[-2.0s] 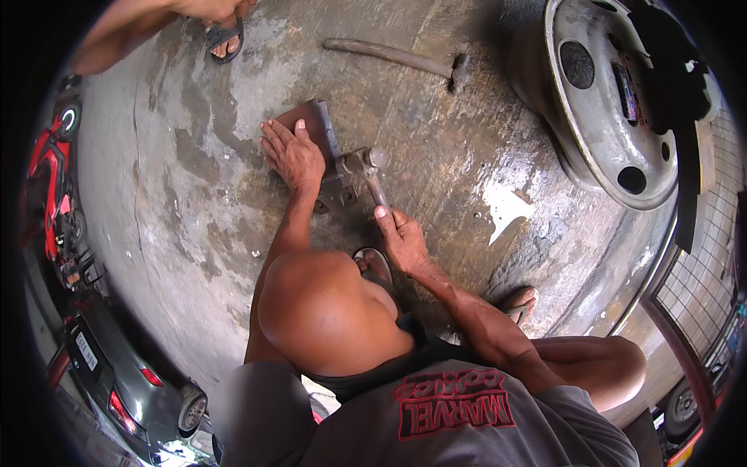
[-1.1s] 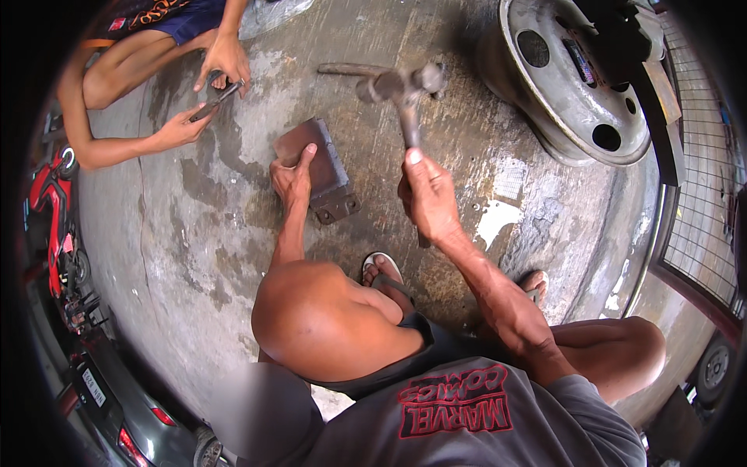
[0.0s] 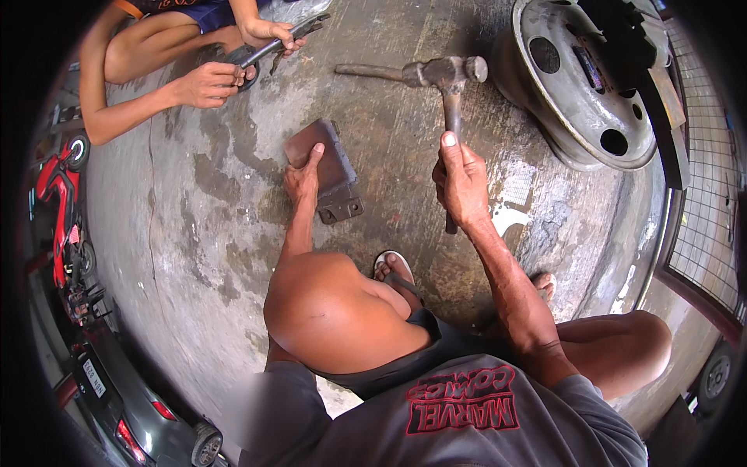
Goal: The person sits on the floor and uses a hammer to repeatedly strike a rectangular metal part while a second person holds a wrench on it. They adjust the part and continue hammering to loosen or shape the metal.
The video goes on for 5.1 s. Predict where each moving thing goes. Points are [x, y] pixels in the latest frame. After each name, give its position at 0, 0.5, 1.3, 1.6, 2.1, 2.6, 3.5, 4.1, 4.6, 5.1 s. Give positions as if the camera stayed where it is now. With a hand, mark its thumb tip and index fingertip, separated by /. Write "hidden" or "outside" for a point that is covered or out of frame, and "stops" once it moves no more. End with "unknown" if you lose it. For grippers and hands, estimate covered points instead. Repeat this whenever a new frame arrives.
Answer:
ball-peen hammer with metal handle: [452, 111] [440, 128] [475, 82] [431, 174] [454, 118] [418, 159] [400, 150] [421, 149] [635, 62] [423, 116]
rusty rectangular metal plate: [320, 159] [346, 164] [344, 170] [342, 166] [334, 173] [336, 172] [342, 183] [330, 192] [334, 195] [326, 197]
left hand: [321, 147]/[297, 168] [347, 149]/[342, 181] [344, 158]/[321, 192] [348, 157]/[324, 188] [336, 164]/[310, 190] [338, 163]/[312, 188] [344, 174]/[323, 194] [329, 180]/[316, 193] [332, 184]/[323, 196] [324, 187]/[318, 196]
right hand: [448, 135]/[442, 169] [441, 151]/[445, 182] [489, 110]/[478, 150] [444, 176]/[445, 199] [459, 144]/[458, 179] [423, 179]/[432, 205] [408, 167]/[416, 191] [423, 162]/[429, 191] [675, 91]/[573, 55] [428, 139]/[428, 175]

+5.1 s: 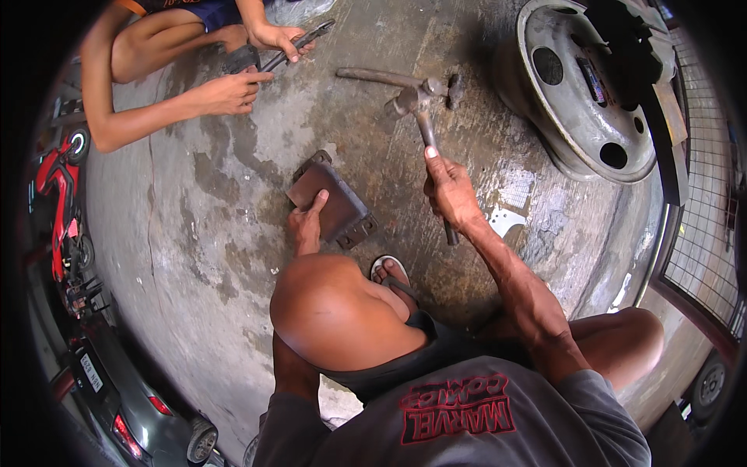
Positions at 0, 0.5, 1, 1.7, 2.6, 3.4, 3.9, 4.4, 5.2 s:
ball-peen hammer with metal handle: [425, 126] [389, 170] [442, 81] [534, 49] [481, 97] [398, 153] [476, 61] [598, 61] [484, 103]
rusty rectangular metal plate: [326, 201] [327, 205] [328, 205] [331, 213] [322, 222] [320, 221] [317, 217] [340, 181] [332, 176]
left hand: [324, 191]/[317, 199] [327, 190]/[320, 199] [320, 193]/[318, 205] [322, 201]/[318, 217] [310, 210]/[309, 219] [308, 207]/[307, 218] [304, 203]/[303, 210] [330, 166]/[325, 184] [328, 169]/[321, 178]
right hand: [428, 149]/[428, 185] [390, 180]/[398, 204] [445, 118]/[435, 154] [570, 76]/[471, 78] [456, 112]/[424, 134] [385, 182]/[383, 202] [467, 78]/[459, 116] [623, 71]/[542, 53] [467, 123]/[463, 142]

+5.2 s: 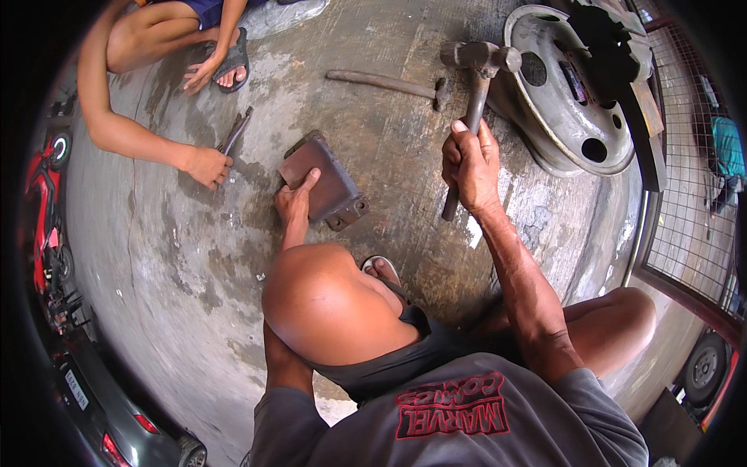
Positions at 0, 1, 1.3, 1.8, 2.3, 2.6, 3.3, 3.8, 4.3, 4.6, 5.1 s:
ball-peen hammer with metal handle: [476, 100] [397, 172] [427, 128] [400, 165] [495, 81] [602, 91] [541, 77] [393, 185] [446, 156] [429, 145] [405, 199]
rusty rectangular metal plate: [319, 177] [316, 182] [303, 182] [304, 183] [319, 180] [317, 184] [321, 187] [310, 188] [320, 185] [313, 187] [320, 182]
left hand: [316, 170]/[308, 180] [314, 180]/[302, 185] [303, 180]/[295, 186] [304, 185]/[296, 187] [321, 179]/[314, 191] [318, 181]/[311, 194] [320, 187]/[314, 199] [314, 190]/[307, 201] stops
right hand: [460, 118]/[456, 136] [478, 145]/[444, 155] [433, 138]/[427, 170] [398, 184]/[393, 209] [499, 93]/[476, 127] [568, 91]/[521, 95] [541, 83]/[523, 113] [399, 190]/[404, 211] [447, 165]/[436, 187] [437, 154]/[435, 185] [413, 197]/[412, 223]

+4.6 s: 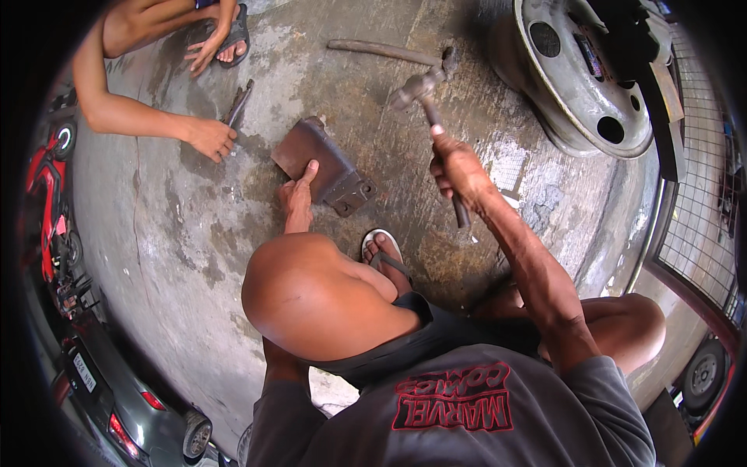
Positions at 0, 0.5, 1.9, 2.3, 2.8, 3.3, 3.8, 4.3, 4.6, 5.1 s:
ball-peen hammer with metal handle: [432, 116] [406, 172] [641, 70] [405, 141] [615, 61] [398, 168] [533, 88] [453, 90] [577, 52] [552, 87]
rusty rectangular metal plate: [314, 160] [321, 155] [321, 173] [313, 177] [316, 178] [308, 182] [307, 182] [323, 174] [346, 154] [336, 154]
left hand: [315, 161]/[308, 174] [316, 161]/[308, 174] [321, 170]/[315, 182] [313, 172]/[309, 182] [312, 177]/[307, 183] [300, 177]/[299, 183] [301, 181]/[299, 187] [320, 170]/[315, 183] [341, 151]/[334, 168] [357, 158]/[343, 157]
right hand: [440, 125]/[439, 157] [415, 170]/[414, 197] [663, 68]/[604, 56] [408, 154]/[414, 175] [631, 56]/[582, 61] [405, 173]/[405, 197] [503, 107]/[473, 132] [451, 109]/[453, 140] [576, 62]/[554, 97] [528, 110]/[495, 125]

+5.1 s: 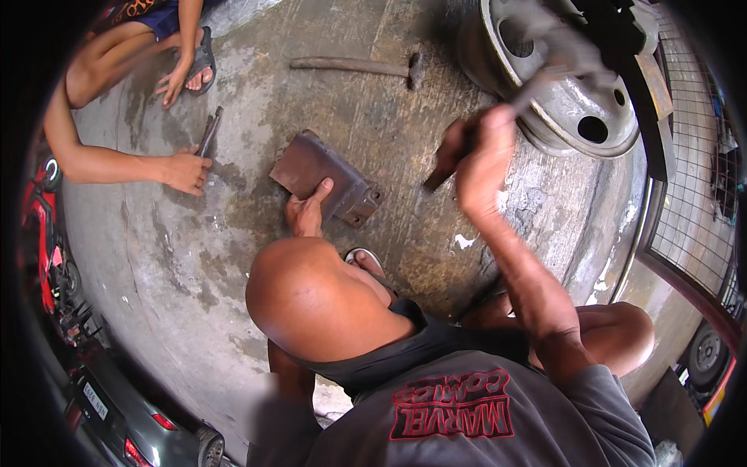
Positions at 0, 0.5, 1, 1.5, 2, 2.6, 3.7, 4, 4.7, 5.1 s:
ball-peen hammer with metal handle: [525, 96] [476, 88] [437, 108] [394, 166] [527, 57] [382, 141] [378, 199] [545, 139] [449, 136] [416, 171]
rusty rectangular metal plate: [313, 174] [310, 180] [310, 175] [318, 174] [307, 179] [309, 173] [319, 178] [317, 179] [349, 173] [347, 176]
left hand: [334, 177]/[321, 176] [322, 187]/[306, 186] [318, 186]/[308, 185] [320, 180]/[306, 191] [315, 184]/[297, 200] [313, 181]/[298, 196] [326, 184]/[302, 184] [325, 183]/[308, 180] [358, 175]/[346, 184] [356, 173]/[341, 185]
right hand: [498, 126]/[465, 141] [464, 112]/[458, 146] [440, 129]/[440, 164] [396, 179]/[395, 200] [514, 87]/[491, 118] [384, 161]/[388, 180] [380, 212]/[375, 232] [542, 160]/[500, 171] [448, 151]/[444, 179] [421, 171]/[415, 200]

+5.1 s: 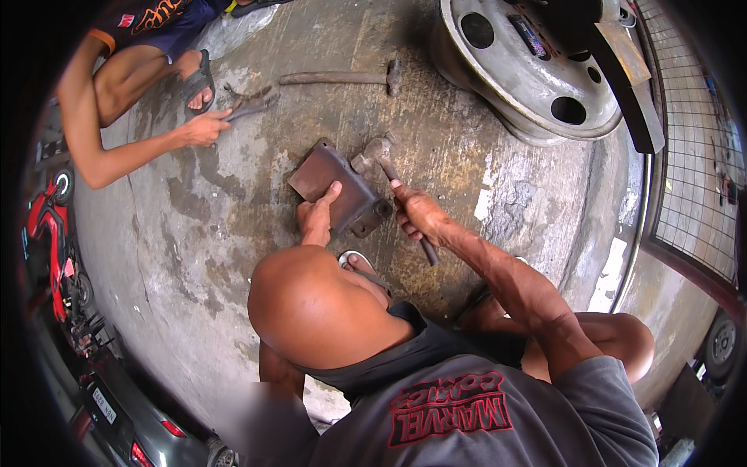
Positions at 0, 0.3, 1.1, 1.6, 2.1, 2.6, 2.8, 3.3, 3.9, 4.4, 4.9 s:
ball-peen hammer with metal handle: [391, 175] [477, 73] [545, 68] [389, 151] [375, 206] [367, 184] [343, 156] [350, 199] [389, 158] [370, 210] [370, 210]
rusty rectangular metal plate: [331, 187] [328, 195] [322, 199] [312, 204] [311, 207] [312, 205] [316, 204] [311, 204] [312, 198] [290, 165] [303, 167]
left hand: [338, 183]/[328, 196] [332, 193]/[324, 203] [325, 196]/[321, 205] [315, 204]/[308, 210] [314, 207]/[312, 211] [318, 210]/[310, 221] [316, 213]/[309, 222] [314, 211]/[315, 221] [308, 209]/[305, 225] [262, 163]/[275, 167] [236, 145]/[278, 156]
right hand: [395, 174]/[394, 203] [476, 104]/[462, 134] [528, 79]/[495, 107] [398, 159]/[409, 188] [388, 205]/[403, 231] [378, 189]/[398, 211] [366, 180]/[390, 189] [372, 216]/[392, 211] [405, 176]/[416, 171] [326, 154]/[308, 114] [306, 146]/[343, 144]

